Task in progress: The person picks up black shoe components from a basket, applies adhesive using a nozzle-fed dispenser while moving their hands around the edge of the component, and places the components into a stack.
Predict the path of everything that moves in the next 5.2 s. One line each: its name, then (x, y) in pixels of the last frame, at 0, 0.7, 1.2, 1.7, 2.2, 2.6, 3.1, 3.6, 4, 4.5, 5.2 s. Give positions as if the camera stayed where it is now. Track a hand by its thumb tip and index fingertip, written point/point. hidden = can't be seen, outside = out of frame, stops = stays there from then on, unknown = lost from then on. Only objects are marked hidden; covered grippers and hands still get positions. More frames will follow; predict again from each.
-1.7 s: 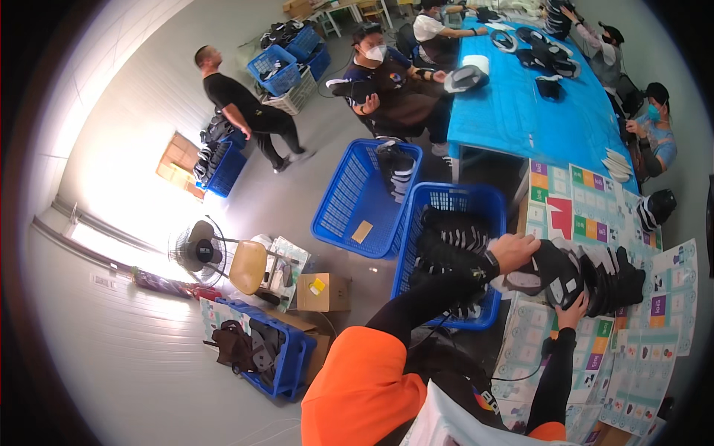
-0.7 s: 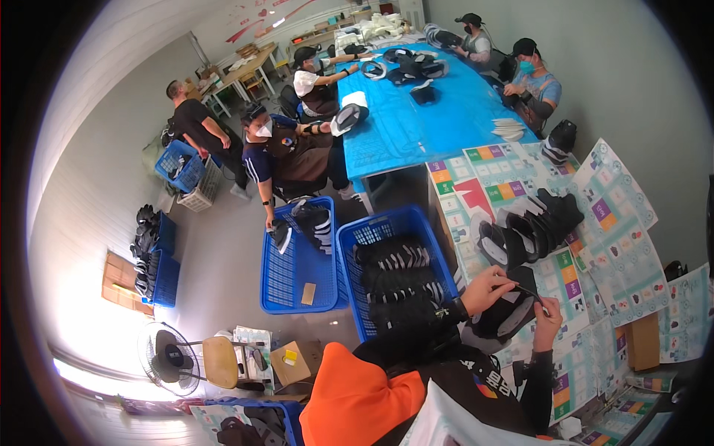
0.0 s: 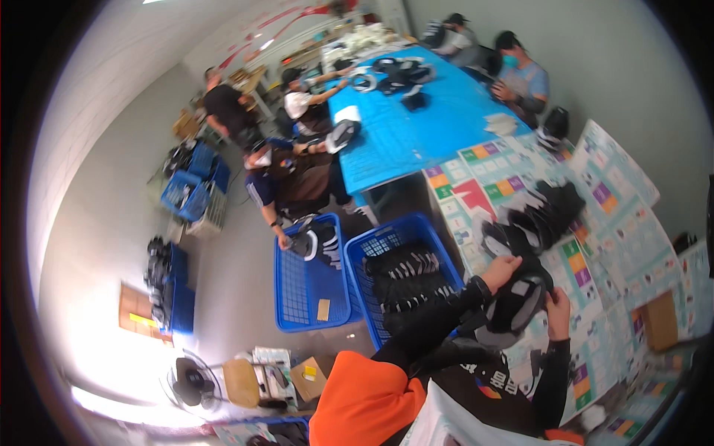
black and grey shoe upper: (515, 301) (545, 307) (532, 315) (526, 314) (532, 319) (530, 318) (525, 316) (529, 319) (532, 320) (535, 323) (419, 118)
adhesive spray gun with hose: hidden (577, 376) (565, 371) (547, 355) (546, 349) (548, 348) (547, 347) (546, 350) (555, 350) (554, 354) (560, 367)
left hand: (522, 260)/(520, 270) (539, 295)/(545, 264) (560, 314)/(559, 308) (554, 317)/(555, 312) (559, 322)/(557, 315) (555, 320)/(553, 315) (548, 317)/(547, 312) (553, 319)/(552, 313) (558, 321)/(557, 315) (560, 323)/(557, 316) (429, 167)/(421, 150)
right hand: (547, 293)/(548, 293) (573, 329)/(576, 324) (548, 377)/(563, 377) (540, 365)/(541, 360) (542, 358)/(540, 356) (543, 355)/(542, 353) (541, 355)/(539, 352) (539, 359)/(536, 357) (549, 356)/(548, 355) (549, 359)/(549, 358) (557, 370)/(563, 363)

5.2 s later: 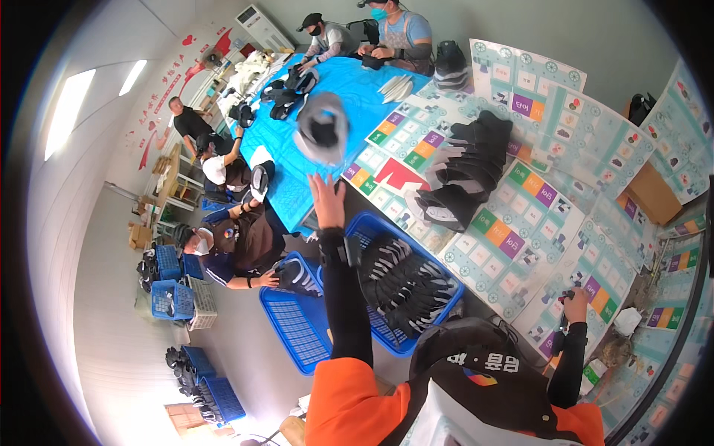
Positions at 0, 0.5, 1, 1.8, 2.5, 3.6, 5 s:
black and grey shoe upper: (322, 128) (296, 104) (296, 104) (296, 104) (296, 104) (296, 104) hidden
black and grey shoe upper: (443, 209) (453, 208) (490, 258) (502, 269) (502, 273) (508, 252) (516, 248)
adhesive spray gun with hose: (570, 297) (578, 297) (578, 297) (578, 297) hidden hidden (548, 290)
left hand: (335, 182)/(319, 171) (447, 205)/(453, 193) (475, 248)/(479, 224) (489, 261)/(487, 250) (501, 235)/(499, 240) (498, 246)/(489, 247) (531, 250)/(525, 243)
right hand: (568, 300)/(572, 290) (557, 315)/(560, 308) (510, 255)/(514, 234) (524, 248)/(526, 247) (513, 254)/(508, 232) (530, 311)/(536, 284) (541, 300)/(540, 293)

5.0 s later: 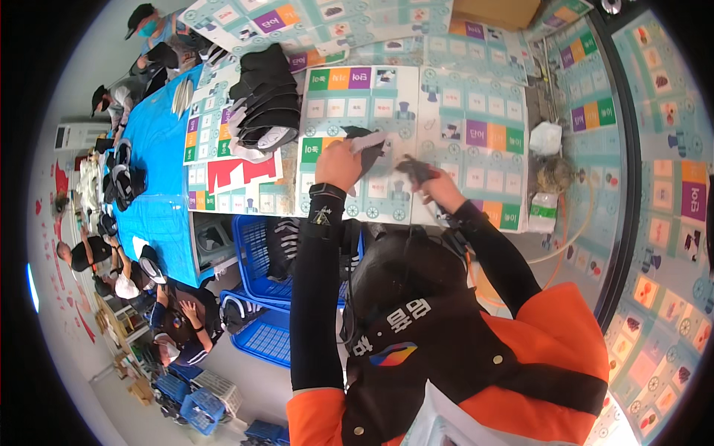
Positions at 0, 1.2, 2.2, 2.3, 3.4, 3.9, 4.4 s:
black and grey shoe upper: (364, 149) (360, 158) (371, 150) (371, 149) (109, 195) stops
black and grey shoe upper: (263, 134) (263, 134) (263, 134) (263, 134) (263, 134) (277, 149) (303, 202)
adhesive spray gun with hose: (416, 172) (382, 178) (397, 172) (396, 173) (448, 145) hidden hidden
left hand: (360, 151)/(350, 148) (345, 161)/(335, 161) (359, 146)/(349, 147) (359, 146)/(349, 147) (274, 253)/(278, 249) (287, 280)/(283, 277) (281, 197)/(267, 182)
right hand: (418, 185)/(413, 177) (388, 188)/(387, 186) (405, 182)/(405, 178) (405, 183)/(404, 180) (336, 135)/(332, 122) (294, 123)/(290, 114) (301, 174)/(296, 166)

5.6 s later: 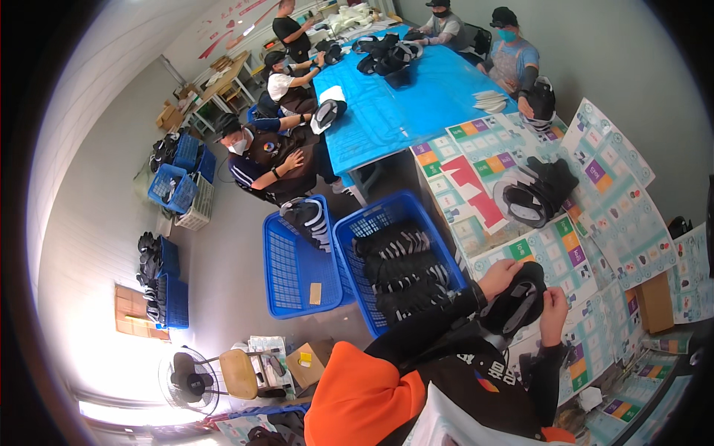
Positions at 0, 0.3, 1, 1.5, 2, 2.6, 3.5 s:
black and grey shoe upper: (515, 301) (518, 303) (557, 287) (558, 300) stops
adhesive spray gun with hose: hidden hidden (568, 353) (559, 349) (556, 343) (540, 322) (536, 319)
left hand: (520, 263)/(516, 271) (532, 263)/(530, 269) (539, 272)/(543, 266) (546, 288)/(546, 282) (547, 288)/(546, 282) (548, 288)/(547, 284) (543, 286)/(545, 280)
right hand: (547, 293)/(547, 291) (539, 298)/(546, 274) (541, 347)/(555, 344) (551, 355)/(565, 357) (545, 348)/(550, 346) (535, 331)/(534, 327) (531, 331)/(531, 323)

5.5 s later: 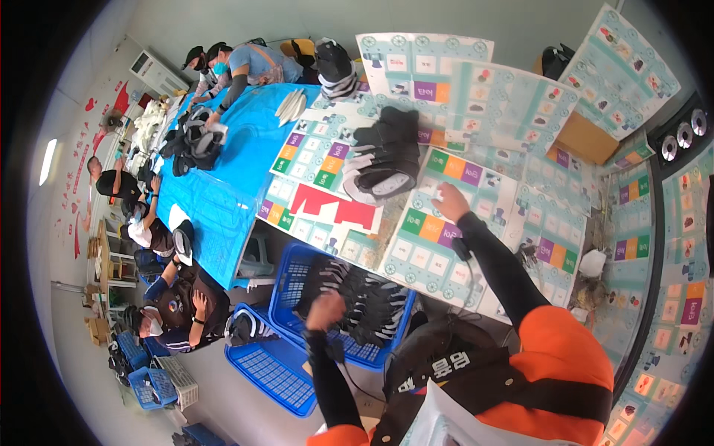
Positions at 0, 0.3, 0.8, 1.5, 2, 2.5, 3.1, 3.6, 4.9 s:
black and grey shoe upper: (382, 181) (382, 181) (426, 273) (448, 279) (454, 280) (453, 260) (462, 236) (493, 240) (473, 244)
adhesive spray gun with hose: (527, 254) (527, 254) (527, 254) (527, 254) (524, 254) (522, 254) (520, 254) (534, 253) (491, 260)
left hand: (334, 304)/(335, 298) (352, 340)/(357, 341) (415, 262)/(408, 241) (444, 274)/(439, 268) (440, 256)/(443, 259) (447, 250)/(432, 234) (459, 238)/(452, 233) (486, 243)/(474, 249) (475, 248)/(469, 236)
right hand: (431, 204)/(437, 194) (439, 172)/(443, 168) (430, 254)/(429, 249) (467, 253)/(468, 253) (472, 253)/(469, 253) (481, 240)/(475, 222) (519, 261)/(530, 245) (520, 267)/(523, 252) (492, 272)/(489, 267)

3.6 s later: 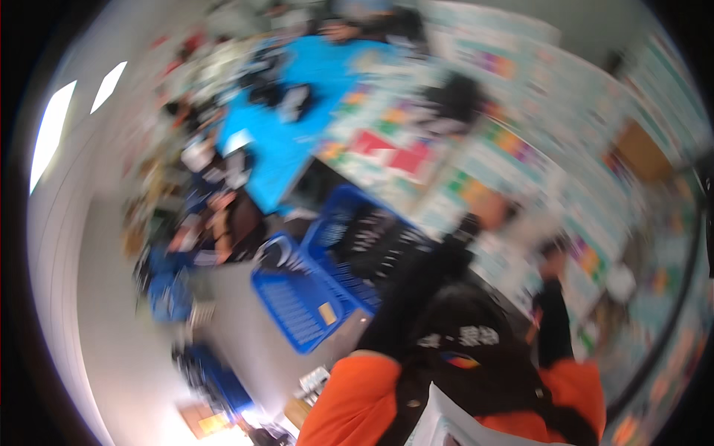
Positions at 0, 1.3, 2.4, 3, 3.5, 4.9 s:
black and grey shoe upper: (515, 216) (505, 214) (513, 211) (514, 212) (470, 209) hidden
adhesive spray gun with hose: (554, 246) (516, 232) (520, 236) (526, 237) (537, 249) hidden
left hand: (507, 213)/(494, 215) (495, 213)/(492, 201) (513, 208)/(507, 196) (509, 210)/(506, 200) (449, 200)/(446, 200) (356, 284)/(360, 288)
right hand: (539, 257)/(544, 242) (508, 245)/(507, 242) (513, 248)/(512, 245) (516, 252)/(517, 249) (532, 256)/(539, 244) (486, 120)/(491, 112)

